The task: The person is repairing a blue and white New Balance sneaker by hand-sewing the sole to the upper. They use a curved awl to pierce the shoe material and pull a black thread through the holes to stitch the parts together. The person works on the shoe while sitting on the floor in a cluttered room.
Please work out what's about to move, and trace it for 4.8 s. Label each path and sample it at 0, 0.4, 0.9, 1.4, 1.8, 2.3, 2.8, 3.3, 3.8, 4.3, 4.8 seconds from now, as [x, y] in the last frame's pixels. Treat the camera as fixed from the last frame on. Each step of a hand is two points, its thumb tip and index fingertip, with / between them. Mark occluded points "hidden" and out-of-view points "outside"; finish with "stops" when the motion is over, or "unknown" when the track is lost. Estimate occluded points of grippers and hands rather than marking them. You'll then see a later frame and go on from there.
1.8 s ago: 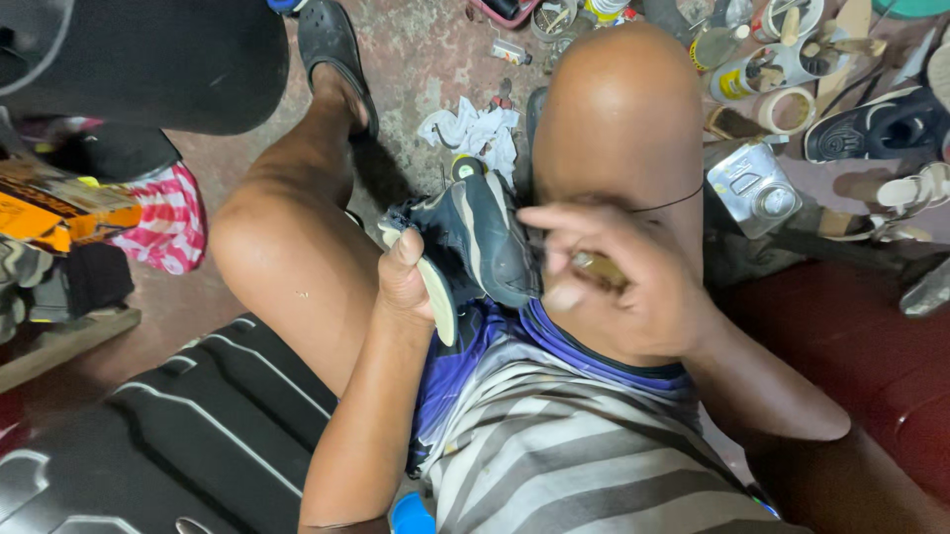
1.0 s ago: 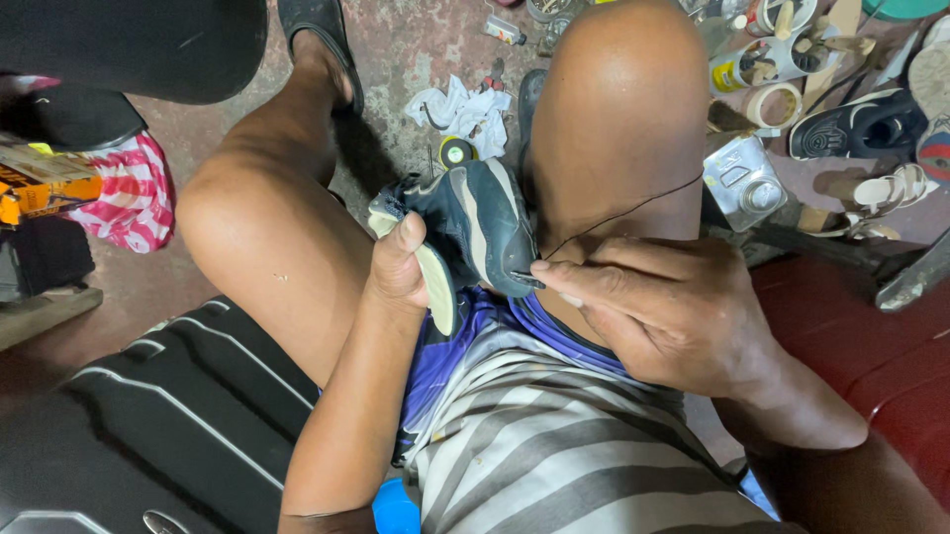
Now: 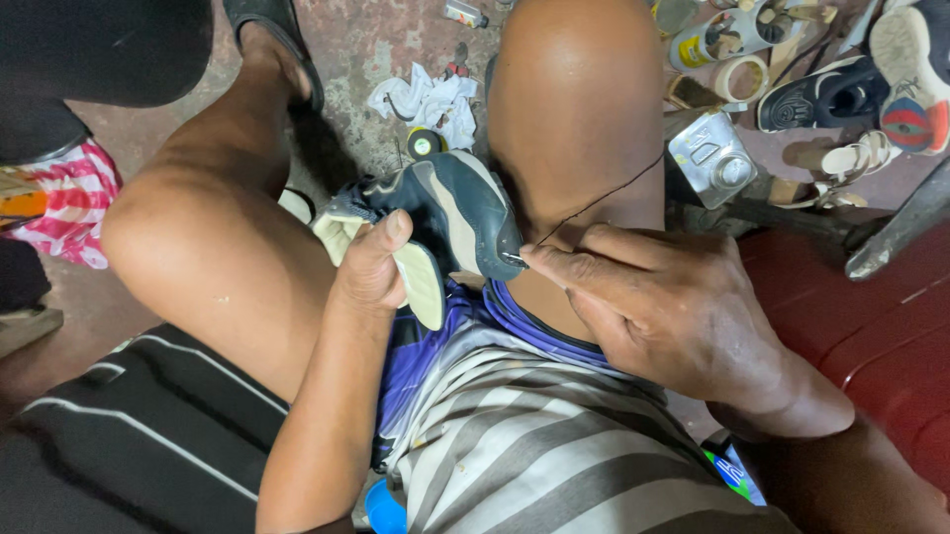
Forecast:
blue and white New Balance sneaker: [427, 225] [418, 204] [422, 198] [416, 200] [412, 201] [424, 204] [435, 202] [444, 204] [433, 210] [439, 204] [442, 211]
brass-handled awl: [572, 274] [598, 245] [593, 246] [586, 244] [596, 249] [608, 256] [667, 249] stops
black thread: [601, 199] [601, 199] [601, 199] [601, 199] [601, 199] [601, 199] [601, 199] [375, 255] [428, 258] [437, 261] [633, 195]
left hand: [399, 221]/[436, 191] [420, 220]/[432, 195] [424, 232]/[440, 193] [432, 229]/[452, 183] [441, 232]/[461, 190] [403, 206]/[436, 188] [312, 235]/[388, 183] [301, 268]/[311, 253] [408, 271]/[396, 265] [404, 285]/[390, 276] [411, 263]/[409, 270]
right hand: [569, 286]/[530, 249] [587, 246]/[563, 217] [585, 259]/[557, 216] [576, 254]/[553, 228] [560, 231]/[557, 217] [580, 262]/[568, 214] [401, 398]/[403, 239] [504, 254]/[502, 210] [507, 268]/[494, 221] [508, 279]/[486, 230] [487, 303]/[450, 247]

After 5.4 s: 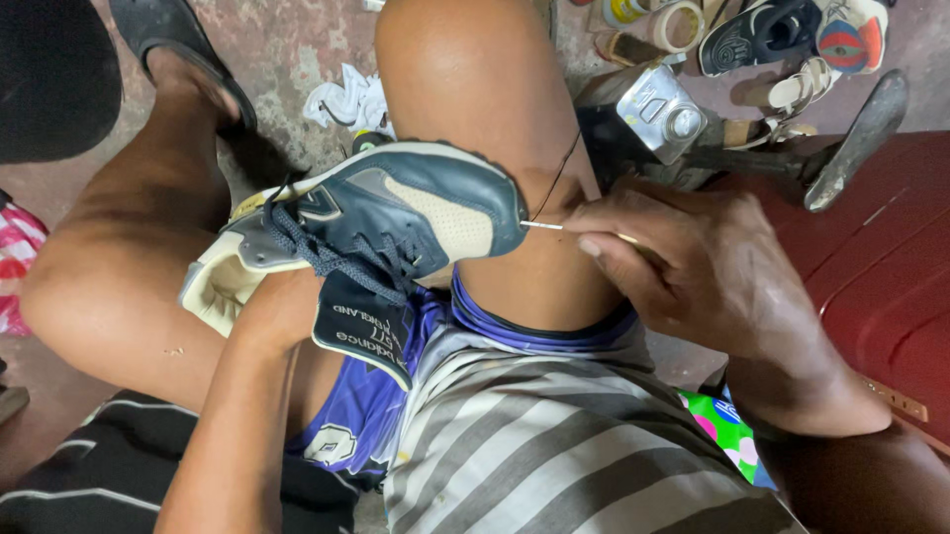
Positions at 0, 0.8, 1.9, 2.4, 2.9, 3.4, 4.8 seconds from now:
brass-handled awl: [601, 234] [541, 238] [541, 245] [569, 219] [645, 206] [622, 221] hidden
black thread: [557, 178] [562, 174] [568, 157] [569, 181] [536, 205] [534, 213] [524, 180]
left hand: [355, 277]/[360, 260] [367, 281]/[374, 262] [346, 276]/[357, 255] [352, 274]/[358, 253] [290, 289]/[306, 272] [544, 228]/[543, 205] [553, 254]/[519, 96]
right hand: [580, 245]/[566, 222] [548, 242]/[519, 221] [497, 245]/[520, 229] [524, 245]/[595, 227] [597, 195]/[657, 199] [568, 232]/[626, 221] [682, 73]/[676, 46]

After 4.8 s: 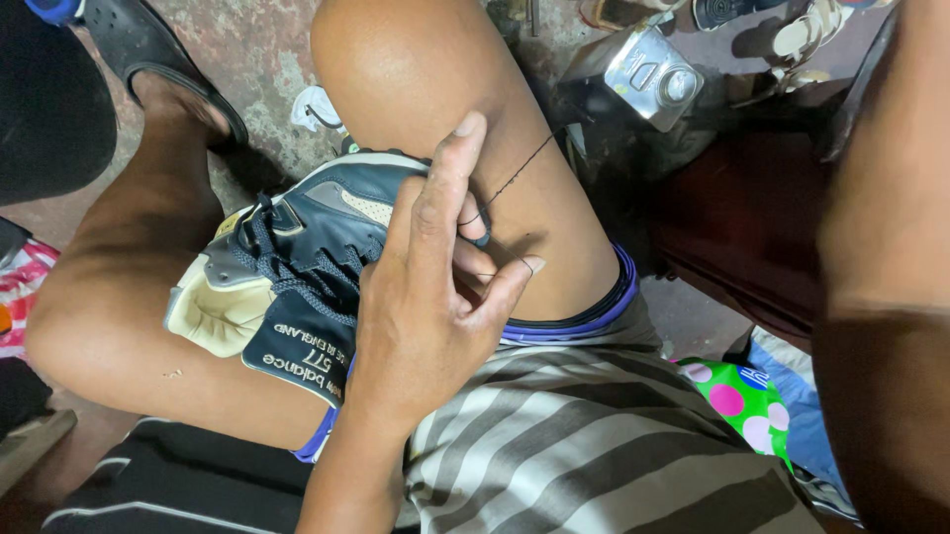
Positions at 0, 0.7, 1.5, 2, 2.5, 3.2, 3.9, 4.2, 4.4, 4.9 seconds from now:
blue and white New Balance sneaker: [319, 255] [318, 265] [352, 247] [362, 242] [364, 240] [332, 256] [332, 260] [344, 258] stops
brass-handled awl: hidden [561, 241] [564, 222] [559, 226] [582, 227] [567, 236] [486, 274] [462, 285] [518, 256] [546, 239]
black thread: [517, 175] [517, 207] [560, 222] [229, 361] [196, 379] [500, 216] [510, 170] [534, 175] [179, 403] [515, 167]
left hand: [533, 269]/[467, 117] [529, 261]/[455, 123] [315, 322]/[321, 318] [122, 389]/[125, 436] [359, 315]/[341, 268] [325, 284]/[317, 254] [354, 297]/[320, 240] [363, 306]/[364, 287] [336, 302]/[345, 265] [341, 235]/[347, 189]
right hand: [669, 51]/[658, 22] [560, 223]/[534, 178] [500, 247]/[520, 166] [494, 240]/[511, 173] [512, 232]/[529, 166] [514, 295]/[489, 164] [424, 278]/[452, 273] [412, 261]/[441, 262] [460, 246]/[481, 253] [554, 193]/[522, 203]

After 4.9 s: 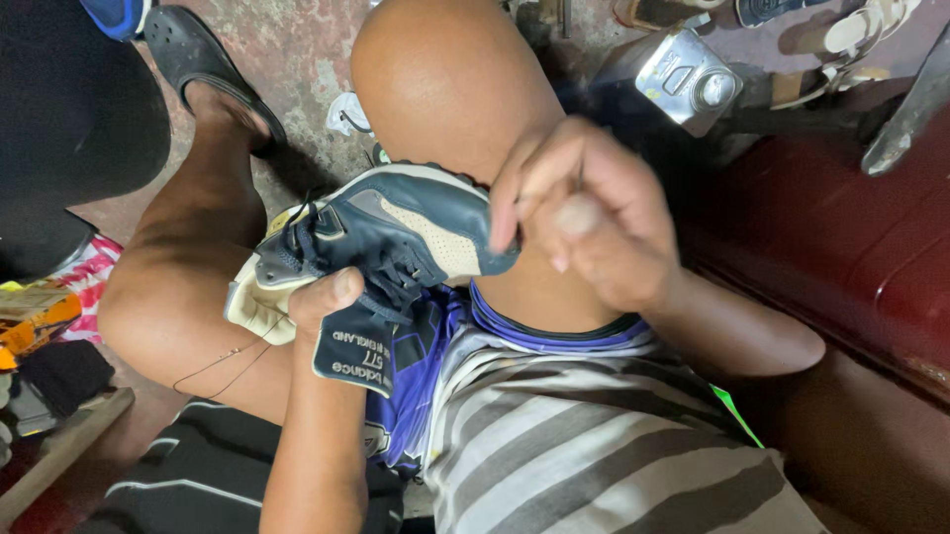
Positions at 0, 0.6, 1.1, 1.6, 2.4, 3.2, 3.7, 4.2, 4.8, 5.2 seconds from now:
blue and white New Balance sneaker: [371, 249] [367, 259] [343, 277] [342, 275] [350, 257] [335, 249] [319, 258] [311, 269] [326, 261] [324, 271]
brass-handled awl: [569, 244] [602, 225] [522, 292] [518, 287] [528, 264] [524, 255] [522, 254] [516, 251] [508, 248] [508, 252]
left hand: [369, 234]/[376, 189] [281, 220]/[284, 164] [247, 195]/[248, 129] [277, 238]/[279, 168] [330, 289]/[333, 214] [363, 275]/[369, 202] [370, 279]/[376, 206] [369, 274]/[371, 202] [357, 263]/[369, 204] [290, 329]/[305, 323]
right hand: [577, 203]/[545, 210] [586, 224]/[567, 193] [521, 292]/[477, 268] [516, 294]/[473, 268] [522, 269]/[486, 240] [518, 267]/[483, 232] [523, 269]/[482, 232] [487, 246]/[489, 234] [480, 244]/[500, 232] [495, 238]/[518, 245]

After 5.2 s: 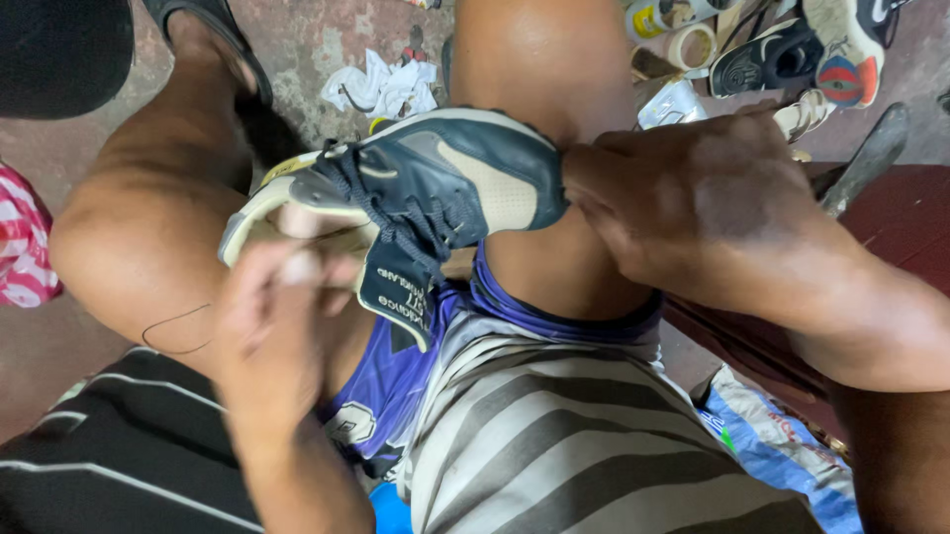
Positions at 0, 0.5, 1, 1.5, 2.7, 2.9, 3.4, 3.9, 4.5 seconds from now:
blue and white New Balance sneaker: [404, 196] [418, 206] [418, 206] [418, 206] [418, 206] [418, 206] [418, 206] [408, 201] [386, 209]
brass-handled awl: [601, 205] [652, 191] [684, 179] [683, 175] [729, 184] [720, 180] [685, 190] [644, 204] [637, 207]
black thread: [178, 326] [178, 326] [229, 318] [213, 329] [255, 311] [230, 338] [252, 315] [223, 335] [195, 346]
left hand: [301, 277]/[315, 275] [219, 362]/[162, 350] [150, 373]/[154, 393] [359, 287]/[331, 239] [327, 305]/[315, 308] [348, 313]/[312, 298] [203, 437]/[222, 414] [402, 258]/[402, 211] [356, 234]/[365, 225]
right hand: [589, 190]/[616, 198] [615, 194]/[603, 171] [633, 177]/[639, 165] [626, 173]/[637, 164] [686, 190]/[658, 164] [689, 190]/[666, 165] [658, 196]/[643, 168] [619, 194]/[621, 187] [619, 202]/[621, 186]

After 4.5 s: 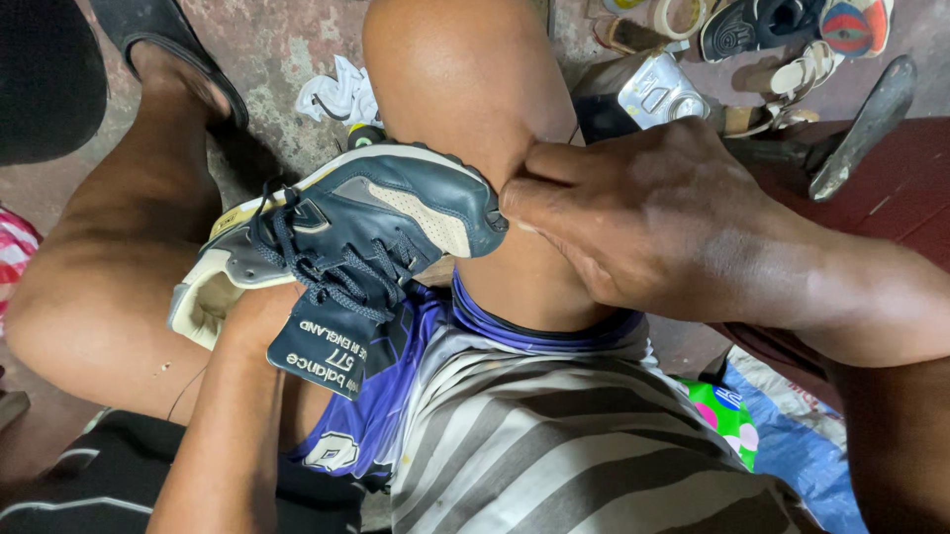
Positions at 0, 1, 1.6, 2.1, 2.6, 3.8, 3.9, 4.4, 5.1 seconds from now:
brass-handled awl: [561, 234] hidden [575, 176] [633, 204] [603, 261] hidden hidden [572, 243] [589, 204]
black thread: [184, 389] [183, 388] [563, 135] [528, 193] [546, 189] [530, 164] [530, 152] [569, 216] [213, 354]
left hand: [329, 261]/[340, 249] [322, 257]/[334, 235] [319, 258]/[335, 241] [223, 335]/[210, 309] [502, 213]/[498, 196] [576, 282]/[506, 109] [578, 280]/[505, 105] [534, 283]/[514, 183] [313, 337]/[279, 337]
right hand: [545, 231]/[541, 215] [537, 246]/[518, 219] [546, 207]/[651, 169] [586, 210]/[676, 183] [556, 308]/[577, 232] [759, 27]/[768, 9] [749, 45]/[758, 20] [586, 221]/[560, 176] [521, 248]/[547, 140]

